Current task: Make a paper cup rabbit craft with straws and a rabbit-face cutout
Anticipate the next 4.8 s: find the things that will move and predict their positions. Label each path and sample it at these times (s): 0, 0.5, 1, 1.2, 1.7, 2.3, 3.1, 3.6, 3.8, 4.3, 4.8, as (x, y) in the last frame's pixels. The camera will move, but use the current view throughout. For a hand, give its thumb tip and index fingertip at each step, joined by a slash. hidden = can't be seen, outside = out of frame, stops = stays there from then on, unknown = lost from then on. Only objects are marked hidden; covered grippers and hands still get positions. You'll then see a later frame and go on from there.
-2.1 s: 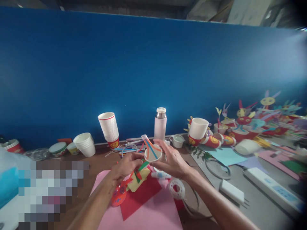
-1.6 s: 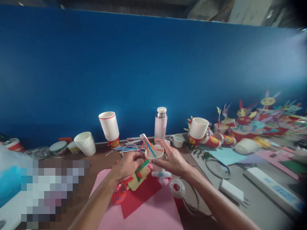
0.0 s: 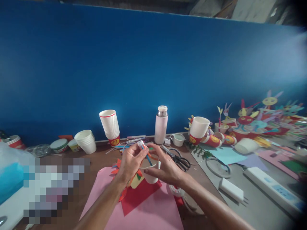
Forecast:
white paper cup with colored straws: (151, 171) (146, 163) (147, 163) (148, 162) (148, 159) (146, 162) (146, 161) (147, 160) (151, 154) stops
left hand: (149, 148)/(149, 149) (143, 144)/(143, 145) (144, 145)/(143, 146) (143, 143)/(143, 143) (154, 160)/(150, 146) (149, 156)/(146, 142) (152, 164)/(151, 144) unknown
right hand: (146, 173)/(147, 145) (149, 177)/(149, 155) (144, 171)/(146, 157) (146, 169)/(146, 156) (148, 165)/(148, 153) (156, 155)/(152, 158) (156, 156)/(153, 156) (157, 154)/(153, 152) (161, 149)/(157, 148) (162, 149)/(158, 148) (162, 151)/(158, 151)

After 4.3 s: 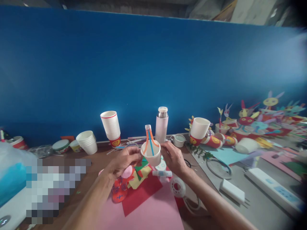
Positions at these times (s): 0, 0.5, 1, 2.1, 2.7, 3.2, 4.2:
white paper cup with colored straws: (152, 153) (152, 154) (150, 155) (139, 167) (137, 165) (136, 166) (131, 162)
small pale green ceramic mug: (179, 141) (179, 141) (179, 141) (179, 141) (179, 140) (179, 139) (170, 189)
left hand: (145, 156)/(144, 157) (143, 158)/(146, 155) (141, 157)/(144, 155) (140, 144)/(143, 148) (137, 141)/(141, 138) (137, 142)/(141, 142) (131, 140)/(134, 137)
right hand: (163, 149)/(159, 149) (162, 152)/(159, 151) (160, 152)/(157, 151) (165, 147)/(162, 147) (177, 142)/(186, 136) (177, 142)/(186, 134) (171, 210)/(182, 154)

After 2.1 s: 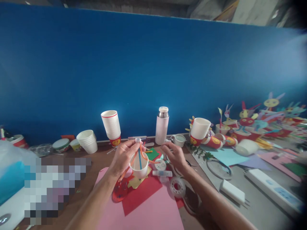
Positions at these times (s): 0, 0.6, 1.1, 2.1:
white paper cup with colored straws: (140, 166) (137, 165) (136, 165) (132, 161)
small pale green ceramic mug: (180, 141) (180, 140) (179, 140) (171, 188)
left hand: (141, 144)/(144, 147) (138, 141)/(141, 137) (138, 142)/(141, 141) (132, 139)/(134, 137)
right hand: (165, 146)/(162, 147) (177, 142)/(186, 136) (177, 142)/(186, 134) (171, 210)/(183, 154)

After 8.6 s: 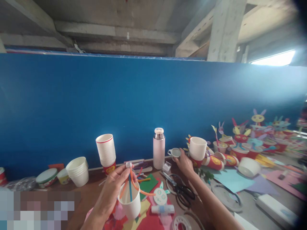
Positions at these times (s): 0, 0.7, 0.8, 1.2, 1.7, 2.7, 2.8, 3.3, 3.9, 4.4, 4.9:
small pale green ceramic mug: (176, 154) (172, 162) stops
pale pink thermos: (159, 149) (159, 149) (159, 149) (159, 149) (159, 149) (158, 148) (158, 149) (188, 149) (194, 163) (197, 165) (201, 166)
left hand: (131, 169)/(135, 166) (132, 169)/(136, 168) (132, 169)/(135, 168) (131, 169)/(136, 167) (131, 169)/(135, 167) (130, 169)/(135, 168) (131, 169)/(135, 168) (133, 170)/(136, 173) (129, 169)/(134, 167) (128, 168)/(133, 163) (129, 169)/(134, 169)
right hand: (176, 157)/(180, 149) (178, 158)/(179, 153) (180, 162)/(179, 158) (183, 164)/(182, 166) (161, 136)/(163, 129) (153, 145)/(164, 136) (155, 143)/(165, 134) (179, 141)/(185, 126) (188, 167)/(187, 155) (188, 170)/(184, 156) (189, 170)/(183, 155)

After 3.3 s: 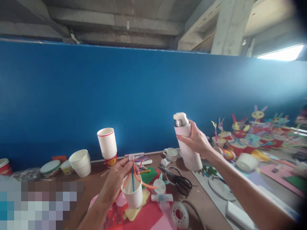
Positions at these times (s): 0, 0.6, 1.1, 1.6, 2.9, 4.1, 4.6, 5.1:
pale pink thermos: (188, 143) (193, 157) (195, 158) (199, 160) (200, 157) (198, 150) (193, 140) (195, 139)
left hand: (134, 162)/(137, 164) (130, 161)/(135, 159) (130, 160)/(134, 156) (130, 161)/(135, 161) stops
right hand: (179, 135)/(186, 121) (187, 161)/(186, 149) (187, 163)/(183, 150) (187, 163)/(182, 149) (188, 162)/(180, 147) (180, 145)/(178, 144) (177, 144)/(175, 143) (177, 142)/(175, 141)

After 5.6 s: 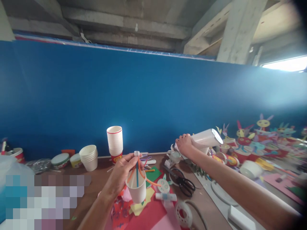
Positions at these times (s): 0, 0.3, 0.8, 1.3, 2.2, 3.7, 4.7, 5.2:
pale pink thermos: (199, 141) (202, 149) (200, 161) (195, 160) (164, 142) stops
left hand: (138, 157)/(142, 156) (139, 157)/(143, 158) (140, 158)/(144, 156) (139, 158)/(143, 157) (136, 156)/(140, 155) (139, 157)/(141, 155) (142, 159)/(143, 156) (134, 155)/(135, 151)
right hand: (180, 143)/(178, 142) (183, 144)/(181, 143) (189, 157)/(187, 149) (186, 160)/(189, 151) (160, 139)/(169, 130) (169, 152)/(166, 149) (167, 161)/(164, 164) (165, 170)/(162, 172)

